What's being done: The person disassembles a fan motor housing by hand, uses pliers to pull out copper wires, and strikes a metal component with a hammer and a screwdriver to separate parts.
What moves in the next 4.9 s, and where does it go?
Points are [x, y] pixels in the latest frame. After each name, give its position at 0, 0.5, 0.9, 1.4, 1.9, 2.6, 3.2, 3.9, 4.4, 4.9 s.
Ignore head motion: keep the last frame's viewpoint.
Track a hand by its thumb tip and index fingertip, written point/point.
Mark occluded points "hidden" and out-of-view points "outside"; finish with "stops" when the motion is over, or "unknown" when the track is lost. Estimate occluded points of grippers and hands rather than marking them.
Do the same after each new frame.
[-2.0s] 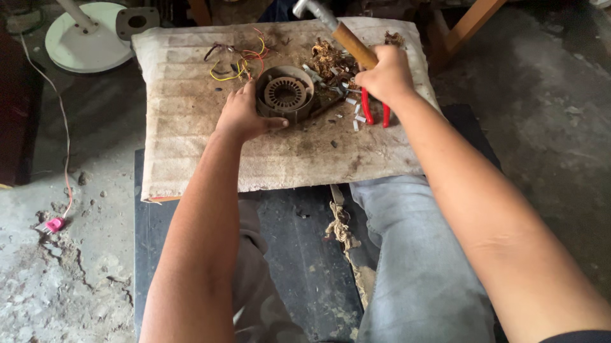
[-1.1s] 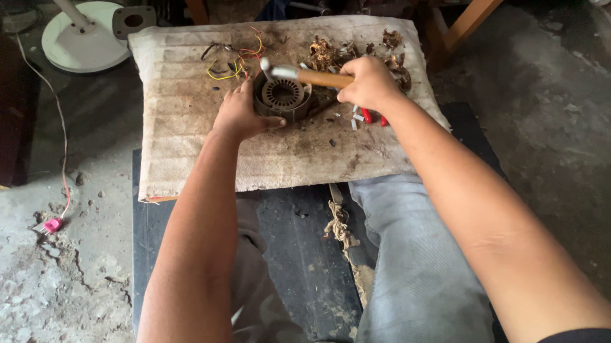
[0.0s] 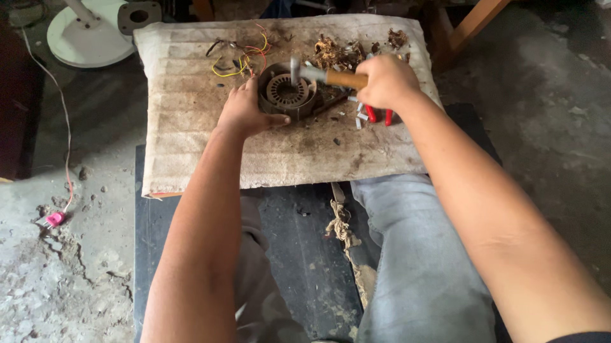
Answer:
wooden-handled hammer: [341, 79] [339, 81] [319, 63] [340, 42] [355, 36] [340, 86] [329, 93] [322, 63] [320, 79] [327, 85]
right hand: [366, 97]/[361, 89] [356, 102]/[358, 88] [329, 102]/[337, 87] [344, 85]/[352, 75] [354, 87]/[363, 77] [376, 105]/[370, 96] [365, 109]/[351, 92] [346, 95]/[345, 83] [350, 97]/[346, 90] [363, 96]/[357, 89]

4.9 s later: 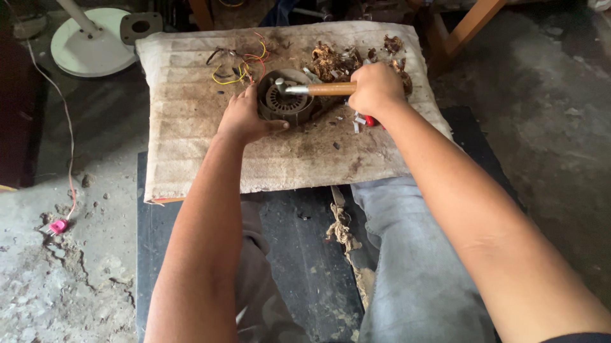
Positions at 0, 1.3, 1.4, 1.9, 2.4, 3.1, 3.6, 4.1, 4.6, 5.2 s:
wooden-handled hammer: [326, 90] [330, 62] [333, 34] [321, 58] [323, 69] [327, 45] [319, 82] [329, 75] [316, 85] [315, 69]
right hand: [361, 99]/[355, 93] [334, 70]/[339, 88] [337, 51]/[336, 67] [327, 79]/[334, 86] [327, 87]/[335, 95] [336, 70]/[344, 63] [340, 93]/[336, 84] [363, 83]/[346, 78] [348, 87]/[341, 89] [347, 80]/[337, 69]

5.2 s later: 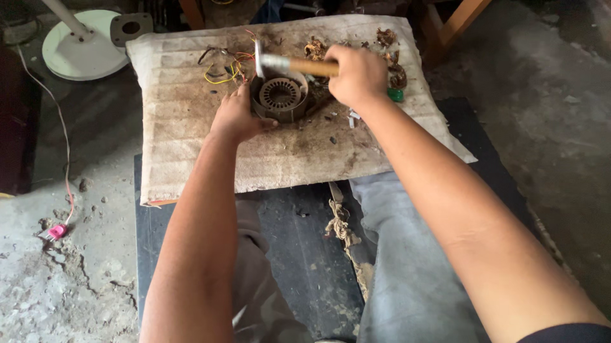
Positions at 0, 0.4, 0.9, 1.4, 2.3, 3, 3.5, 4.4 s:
wooden-handled hammer: [305, 66] [309, 85] [314, 74] [304, 39] [307, 44] [310, 34] [331, 74] [307, 52]
right hand: [338, 76]/[327, 66] [318, 105]/[335, 100] [318, 98]/[328, 94] [312, 60]/[315, 69] [323, 61]/[327, 72] [325, 60]/[326, 62] [344, 62]/[343, 59] [296, 55]/[304, 40]

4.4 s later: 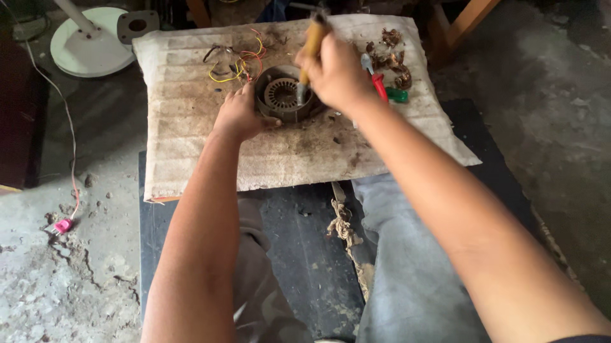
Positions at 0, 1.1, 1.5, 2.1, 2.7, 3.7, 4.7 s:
wooden-handled hammer: [310, 51] [305, 46] [304, 31] [310, 35] [308, 38] [321, 91] [342, 30]
right hand: [299, 54]/[308, 39] [291, 54]/[307, 21] [309, 19]/outside [306, 21]/[318, 6] [296, 46]/[302, 23] [338, 93]/[339, 101] [328, 54]/[336, 61]

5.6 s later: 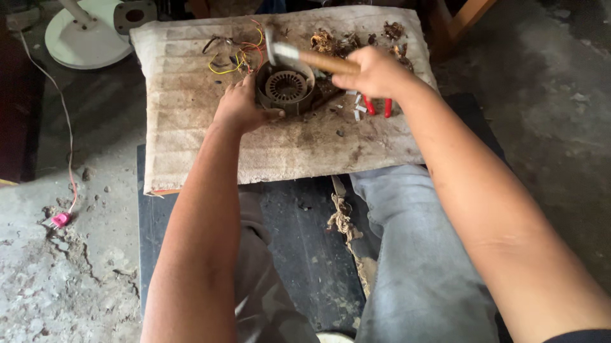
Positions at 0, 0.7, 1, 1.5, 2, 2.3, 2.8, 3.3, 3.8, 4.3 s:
wooden-handled hammer: [318, 60] [324, 21] [308, 59] [327, 44] [327, 37] [324, 64] [316, 71] [326, 61] [335, 72] [371, 23]
round metal motor housing with stator: [285, 86] [285, 85] [285, 86] [286, 86] [286, 88] [287, 88] [288, 89] [285, 87] [287, 89] [293, 76]
left hand: [282, 117]/[248, 72] [282, 116]/[250, 71] [282, 117]/[249, 73] [283, 117]/[250, 71] [282, 119]/[251, 74] [282, 119]/[250, 76] [283, 119]/[252, 75] [282, 118]/[250, 74] [283, 116]/[258, 60] [286, 85]/[283, 74]
right hand: [338, 82]/[349, 83] [341, 37]/[346, 57] [315, 69]/[323, 84] [341, 39]/[343, 78] [334, 44]/[340, 65] [329, 68]/[347, 66] [323, 75]/[344, 75] [333, 64]/[353, 86] [345, 65]/[365, 88] [377, 26]/[374, 57]

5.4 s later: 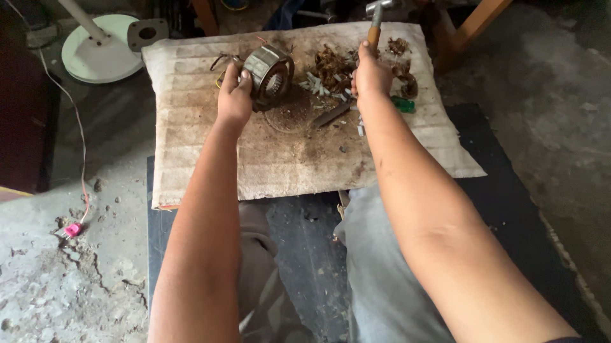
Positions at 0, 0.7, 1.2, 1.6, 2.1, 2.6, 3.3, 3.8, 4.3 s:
wooden-handled hammer: [373, 36] [336, 31] [326, 57] [301, 49] [285, 87] [284, 78] [320, 47] [306, 55] [291, 70]
round metal motor housing with stator: [266, 75] [288, 83] [278, 81] [262, 91] [260, 90] [260, 88] [262, 92] stops
left hand: [247, 71]/[250, 62] [266, 77]/[271, 50] [299, 114]/[253, 54] [272, 119]/[241, 60] [274, 117]/[234, 58] [273, 116]/[234, 57] [269, 120]/[235, 59] stops
right hand: [364, 41]/[359, 67] [308, 50]/[317, 56] [295, 78]/[302, 80] [305, 56]/[306, 87] [293, 95]/[300, 118] [293, 86]/[296, 110] [314, 65]/[310, 86] [305, 76]/[302, 99] [291, 85]/[293, 111]

